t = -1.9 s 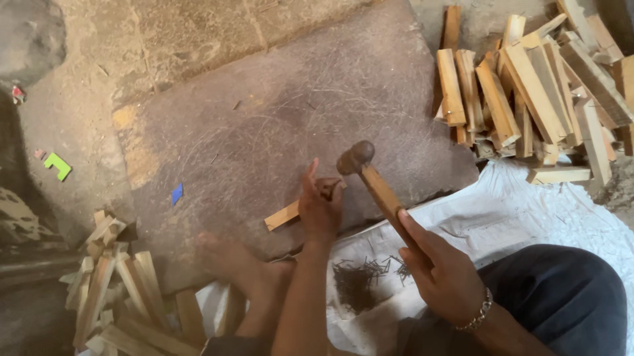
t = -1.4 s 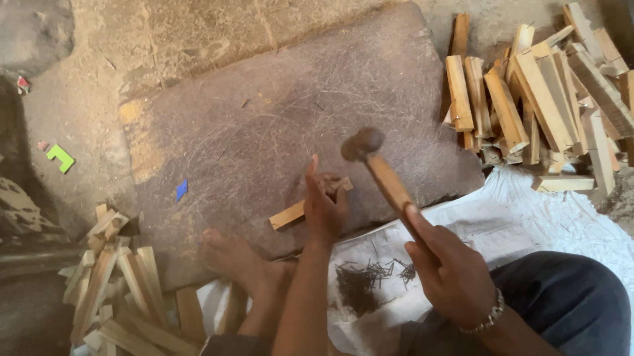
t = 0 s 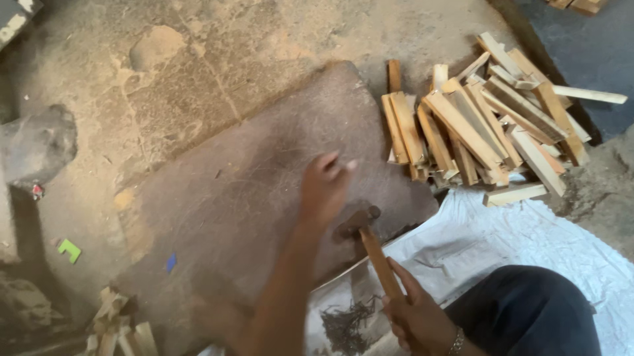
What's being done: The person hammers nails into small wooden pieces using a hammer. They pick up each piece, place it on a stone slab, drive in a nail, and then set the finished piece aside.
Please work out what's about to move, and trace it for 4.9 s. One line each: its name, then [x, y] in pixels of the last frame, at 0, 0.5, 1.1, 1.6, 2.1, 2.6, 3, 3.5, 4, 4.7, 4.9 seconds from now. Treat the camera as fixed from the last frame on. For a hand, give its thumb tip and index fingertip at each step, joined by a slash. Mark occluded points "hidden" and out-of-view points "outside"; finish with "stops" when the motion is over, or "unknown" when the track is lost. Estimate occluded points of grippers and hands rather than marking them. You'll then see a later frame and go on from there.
ball-peen hammer with wooden handle: [378, 261] [391, 256] [391, 260] [382, 274] [361, 259] [368, 264] [368, 263] [371, 261] [370, 258] [347, 251] [343, 255]
small wooden stick: hidden hidden [113, 319] [287, 256] [280, 269] [280, 269] [280, 269] [280, 269] [278, 262] [267, 261] [267, 263]
left hand: [348, 168]/[333, 156] [144, 344]/[131, 354] [109, 308]/[118, 301] [297, 260]/[295, 244] [370, 331]/[361, 324] [358, 321]/[355, 320] [338, 312]/[336, 299] [309, 258]/[306, 250] [310, 237]/[308, 234] [313, 238]/[289, 218] [315, 237]/[286, 216]
right hand: [383, 304]/[389, 267] [397, 291]/[389, 281] [397, 295]/[388, 283] [388, 317]/[380, 297] [371, 309]/[379, 268] [369, 308]/[370, 285] [370, 307]/[369, 280] [373, 307]/[373, 280] [373, 305]/[375, 278] [366, 307]/[373, 267] [357, 303]/[366, 263]

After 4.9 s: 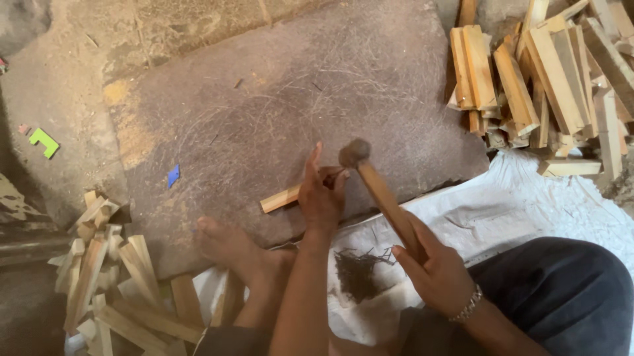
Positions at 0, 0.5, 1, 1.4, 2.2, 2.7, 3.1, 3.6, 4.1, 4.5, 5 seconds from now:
ball-peen hammer with wooden handle: [382, 196] [399, 201] [414, 212] [414, 213] [398, 212] [402, 214] [404, 216] [407, 214] stops
small wooden stick: [298, 193] [300, 195] [299, 198] [321, 181] [311, 198] [311, 198] [311, 198] [311, 198] [303, 195] stops
left hand: [346, 172]/[317, 143] [334, 179]/[307, 143] [338, 181]/[333, 163] [294, 173]/[275, 165] [381, 288]/[380, 281] [374, 265]/[374, 259] [358, 253]/[350, 242] [331, 214]/[334, 201] [337, 169]/[337, 162] [340, 168]/[340, 163] [339, 169]/[342, 162]
right hand: [393, 249]/[406, 208] [400, 247]/[409, 217] [411, 257]/[415, 242] [410, 258]/[415, 239] [404, 260]/[412, 229] [407, 265]/[408, 237] [408, 267]/[408, 238] [410, 268]/[411, 239] [409, 264]/[413, 237] stops

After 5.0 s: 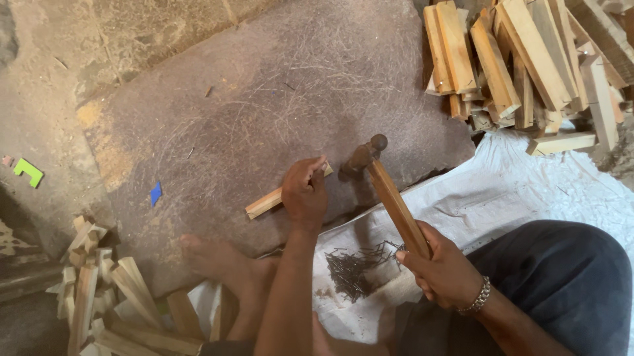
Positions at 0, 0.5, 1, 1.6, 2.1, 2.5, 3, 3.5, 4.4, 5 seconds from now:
ball-peen hammer with wooden handle: [392, 202] [376, 186] [390, 182] [401, 207] [402, 209] [403, 211] [411, 200] [412, 200] [412, 218] [388, 204]
small wooden stick: [284, 194] [281, 190] [284, 188] [285, 199] [341, 111] [463, 35] stops
small wooden stick: hidden hidden hidden hidden hidden hidden hidden [105, 282] [308, 187] [290, 192]
left hand: [322, 165]/[324, 158] [324, 164]/[296, 139] [322, 169]/[288, 137] [314, 179]/[299, 149] [347, 130]/[340, 116] [391, 109]/[367, 96] [142, 292]/[123, 294] [102, 284]/[104, 273] [326, 209]/[326, 200] [371, 269]/[369, 265]
right hand: [396, 253]/[403, 227] [393, 246]/[401, 211] [396, 242]/[405, 204] [398, 255]/[403, 235] [401, 252]/[392, 234] [402, 249]/[394, 233] [409, 228]/[400, 214] [411, 230]/[401, 217] [408, 240]/[405, 231] [382, 240]/[392, 208]

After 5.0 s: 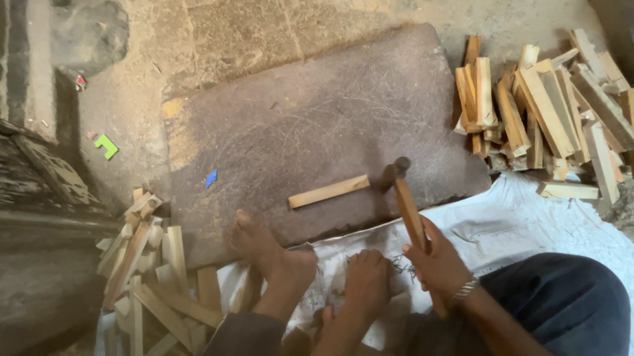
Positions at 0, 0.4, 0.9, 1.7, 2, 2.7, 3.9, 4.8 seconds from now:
ball-peen hammer with wooden handle: [411, 219] [433, 236] [430, 235] [432, 232] [427, 228] [417, 186] [422, 203] [444, 228]
small wooden stick: [329, 192] [329, 192] [329, 192] [329, 192] [325, 192] [326, 194] [325, 193] [358, 169]
left hand: [389, 277]/[388, 273] [373, 246]/[372, 241] [359, 199]/[359, 194] [360, 179]/[365, 173] [363, 181]/[363, 171] [365, 182]/[342, 154] [359, 184]/[334, 153] [345, 172]/[327, 160]
right hand: [403, 248]/[414, 224] [426, 254]/[425, 245] [424, 256]/[420, 238] [426, 247]/[424, 234] [419, 247]/[434, 216] [415, 228]/[426, 190] [416, 239]/[427, 207] [437, 252]/[451, 218]

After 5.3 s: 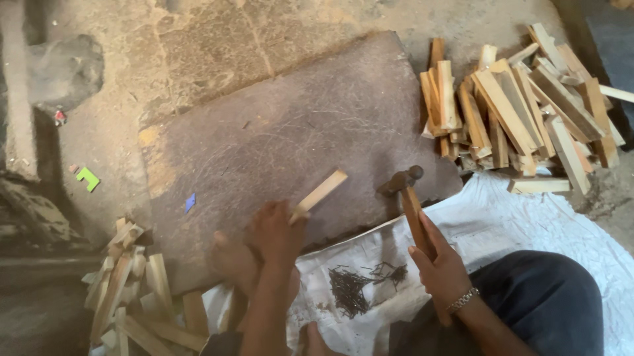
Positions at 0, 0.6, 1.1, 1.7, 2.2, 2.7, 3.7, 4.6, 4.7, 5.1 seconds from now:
ball-peen hammer with wooden handle: [417, 224] [413, 222] [398, 223] [407, 233] [409, 232] [411, 234] [395, 221] [371, 204] [370, 200] [407, 237]
small wooden stick: [316, 196] [310, 205] [310, 205] [310, 205] [310, 205] [309, 209] [303, 206] [305, 205] [305, 203] [313, 205]
left hand: [303, 218]/[288, 204] [339, 264]/[339, 252] [353, 279]/[356, 281] [352, 273]/[351, 259] [347, 249]/[348, 241] [336, 195]/[338, 189] [339, 188]/[336, 176] [335, 190]/[316, 165] [335, 191]/[316, 166] [317, 210]/[313, 193]
right hand: [410, 250]/[423, 215] [408, 249]/[418, 212] [392, 249]/[400, 212] [401, 253]/[407, 216] [402, 251]/[407, 215] [403, 251]/[408, 217] [394, 250]/[399, 208] [382, 237]/[377, 204] [388, 242]/[378, 205] [400, 257]/[410, 224]

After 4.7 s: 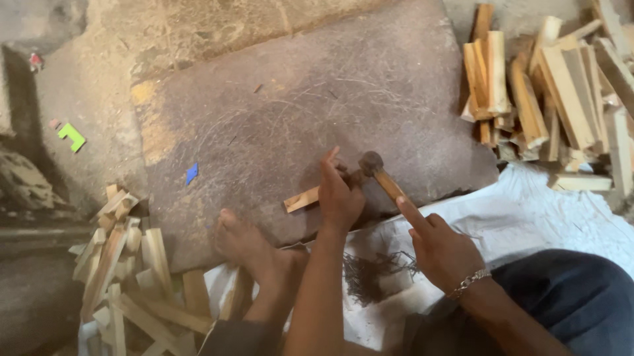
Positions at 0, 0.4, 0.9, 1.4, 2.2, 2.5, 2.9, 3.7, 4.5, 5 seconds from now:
ball-peen hammer with wooden handle: [395, 194] [433, 236] [433, 237] [439, 222] [443, 225] [439, 233] [433, 233] [411, 220] [438, 242] [440, 240]
small wooden stick: [321, 193] [330, 196] [489, 87] [530, 85] stops
small pale wooden stick: hidden hidden hidden hidden [161, 230] [277, 191] [337, 196] [329, 204] [329, 204] [322, 200]
left hand: [354, 180]/[335, 151] [333, 200]/[329, 181] [474, 97]/[453, 89] [195, 226]/[192, 227] [141, 230]/[154, 228] [259, 176]/[266, 172] [352, 200]/[351, 183] [395, 290]/[395, 281] [357, 218]/[355, 205] [356, 180]/[354, 174]
right hand: [412, 241]/[405, 200] [424, 259]/[435, 220] [428, 261]/[433, 220] [434, 244]/[440, 216] [434, 240]/[438, 216] [434, 245]/[428, 237] [433, 246]/[425, 240] [406, 248]/[415, 214] [432, 259]/[425, 240] [437, 256]/[428, 232]

